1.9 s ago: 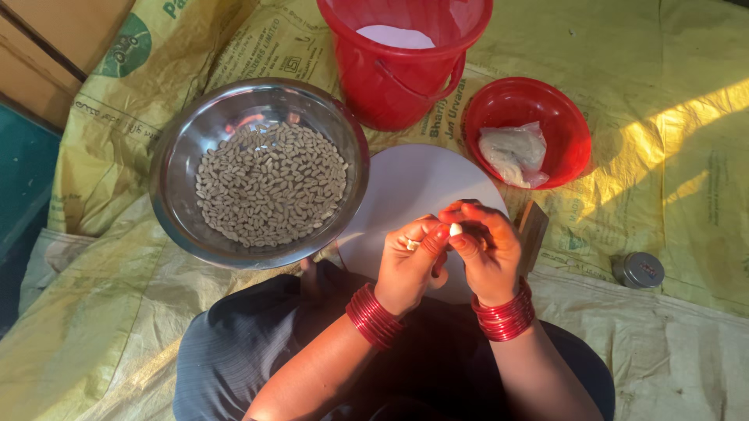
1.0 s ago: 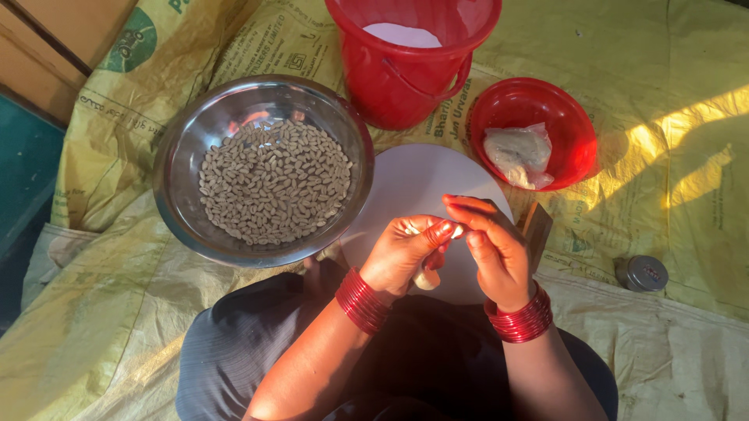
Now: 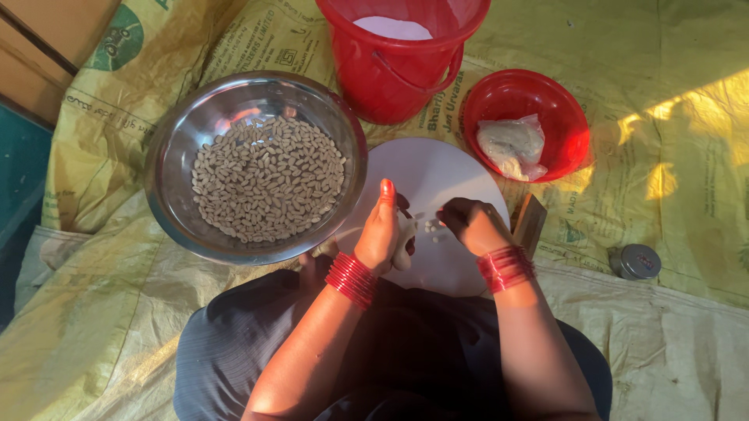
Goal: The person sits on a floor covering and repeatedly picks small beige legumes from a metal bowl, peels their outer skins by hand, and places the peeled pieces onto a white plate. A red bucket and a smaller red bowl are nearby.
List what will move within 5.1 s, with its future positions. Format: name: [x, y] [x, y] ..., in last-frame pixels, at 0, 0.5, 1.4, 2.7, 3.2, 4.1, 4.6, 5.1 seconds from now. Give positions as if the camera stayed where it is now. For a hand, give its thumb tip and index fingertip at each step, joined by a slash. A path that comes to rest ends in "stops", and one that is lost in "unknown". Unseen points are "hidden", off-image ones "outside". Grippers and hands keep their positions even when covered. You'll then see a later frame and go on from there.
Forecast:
pale dough lump: [403, 244] [412, 276] hidden hidden [398, 254] [394, 256] [392, 248] hidden
left hand: [383, 184]/[409, 209] [427, 205]/[425, 215] [447, 219]/[453, 199] [440, 237]/[445, 238] [428, 212]/[437, 201] [423, 212]/[418, 198] [397, 182]/[415, 193] [409, 196]/[414, 175]
right hand: [443, 214]/[445, 214] [434, 221]/[432, 212] [471, 216]/[471, 207] [464, 221]/[467, 202] [460, 219]/[467, 211] [438, 231]/[432, 207] [450, 219]/[451, 211] [423, 242]/[423, 231]

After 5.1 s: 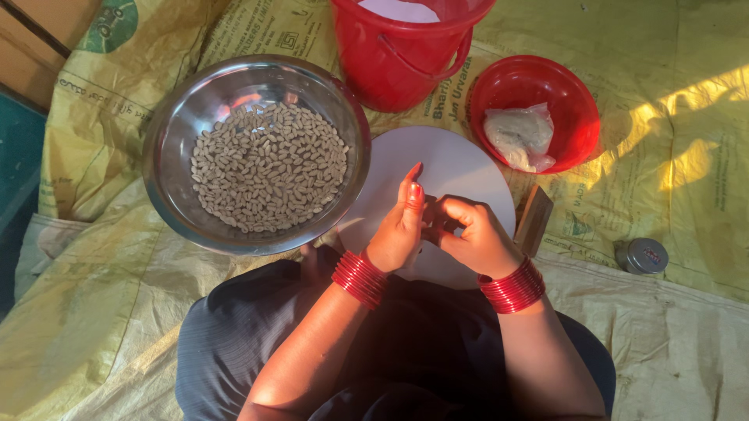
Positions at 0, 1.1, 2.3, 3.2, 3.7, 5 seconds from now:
small dough piece: hidden [456, 192] [458, 230] hidden hidden hidden
left hand: [414, 187]/[418, 166] [448, 207]/[449, 164] [447, 231]/[447, 225] [427, 229]/[410, 222] [402, 182]/[412, 182] [429, 198]/[418, 151]
right hand: [428, 234]/[427, 223] [470, 204]/[468, 193] [459, 232]/[471, 216] [465, 221]/[472, 212] [435, 208]/[432, 211] [461, 184]/[467, 181]

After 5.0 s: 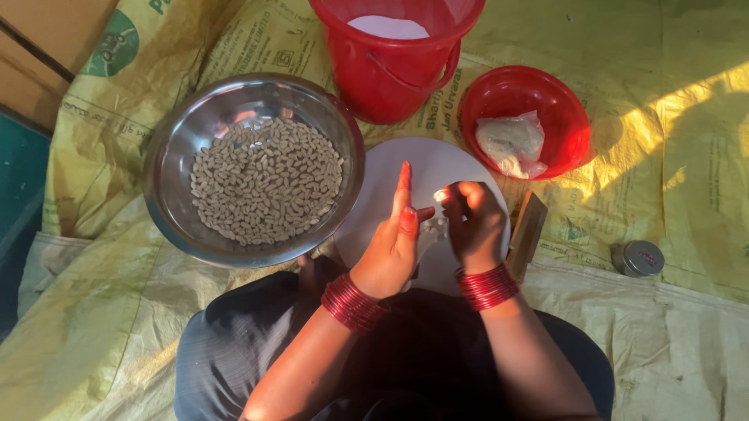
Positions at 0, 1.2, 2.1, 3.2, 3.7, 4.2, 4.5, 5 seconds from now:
pale dough lump: [411, 275] hidden hidden [396, 282] [367, 254] [378, 262] [386, 265] [384, 253]
small dough piece: [440, 195] [446, 217] [441, 228] [445, 238] hidden hidden hidden hidden
left hand: [411, 208]/[401, 162] [443, 222]/[444, 205] [437, 237]/[443, 228] [433, 234]/[433, 235] [382, 201]/[385, 219] [396, 228]/[398, 226] [407, 221]/[408, 238] [384, 199]/[391, 205]
right hand: [447, 193]/[453, 189] [453, 220]/[457, 214] [450, 237]/[456, 214] [441, 237]/[443, 228] [476, 186]/[480, 194] [449, 217]/[448, 211] [410, 234]/[399, 218] [409, 227]/[393, 216]

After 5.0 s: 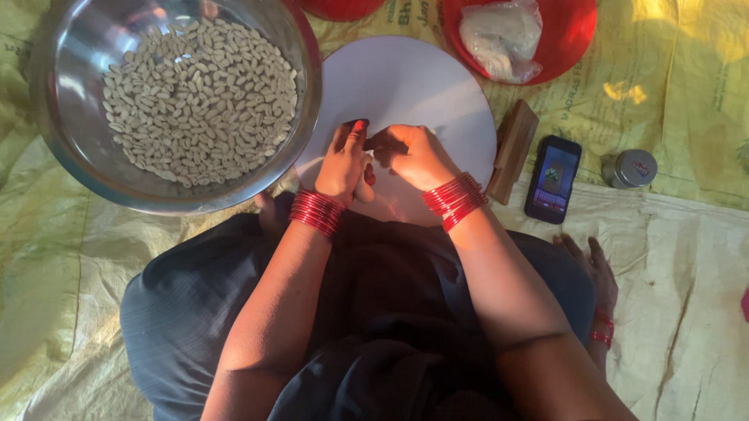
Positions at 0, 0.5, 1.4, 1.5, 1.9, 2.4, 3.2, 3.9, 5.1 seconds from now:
pale dough lump: [364, 188] [363, 190] hidden hidden hidden hidden hidden [359, 201] [347, 187]
small dough piece: hidden hidden hidden [380, 137] [381, 133] [384, 131] [390, 126] [398, 143] hidden
left hand: [360, 125]/[369, 133] [361, 123]/[367, 128] [370, 145]/[372, 135] [373, 146]/[374, 134] [374, 136]/[373, 126] [385, 147]/[390, 115] [390, 132]/[384, 129] [387, 144]/[392, 153] [346, 113]/[353, 150]
right hand: [392, 157]/[372, 146] [374, 160]/[367, 158] [391, 141]/[388, 134] [390, 140]/[389, 132] [390, 137]/[383, 129] [407, 126]/[400, 119] [404, 135]/[399, 120] [396, 151]/[397, 118] [440, 130]/[437, 135]

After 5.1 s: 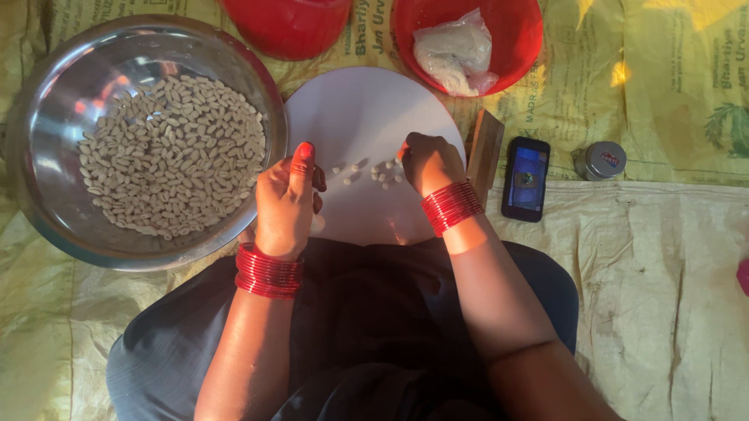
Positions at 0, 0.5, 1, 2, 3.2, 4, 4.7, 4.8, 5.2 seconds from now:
pale dough lump: [316, 222] [324, 226] [331, 228] hidden hidden [344, 233] hidden hidden hidden
small dough piece: hidden hidden hidden hidden [359, 158] [352, 165] [356, 181] hidden hidden
left hand: [305, 151]/[317, 184] [343, 179]/[336, 151] [320, 159]/[324, 136] [357, 183]/[347, 142] [346, 174]/[350, 153] [350, 175]/[361, 162] [344, 182]/[339, 180] [348, 184]/[338, 184] [330, 172]/[335, 167]
right hand: [408, 150]/[407, 154] [366, 179]/[356, 162] [353, 189]/[337, 177] [386, 146]/[377, 136] [373, 162]/[373, 154] [358, 174]/[363, 162] [356, 187]/[363, 172] [365, 180]/[364, 166] [403, 153]/[398, 152]

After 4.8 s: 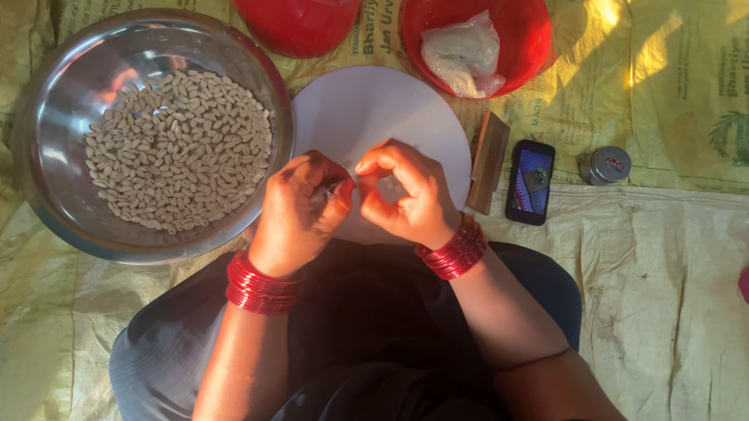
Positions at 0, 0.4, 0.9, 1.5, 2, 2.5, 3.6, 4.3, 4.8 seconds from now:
small dough piece: hidden hidden hidden hidden hidden [381, 144] [353, 156] [355, 173] hidden
left hand: [352, 184]/[342, 184] [333, 172]/[338, 166] [351, 189]/[336, 187] [349, 167]/[345, 168] [333, 162]/[325, 130] [417, 221]/[380, 166] [348, 165]/[348, 151] [348, 174]/[355, 176] [346, 177]/[349, 182]
right hand: [369, 180]/[369, 166] [407, 152]/[402, 152] [403, 173]/[398, 169] [388, 173]/[388, 173] [348, 199]/[341, 187] [385, 144]/[384, 135] [367, 160]/[366, 152] [357, 181]/[350, 148] [365, 169]/[360, 155]

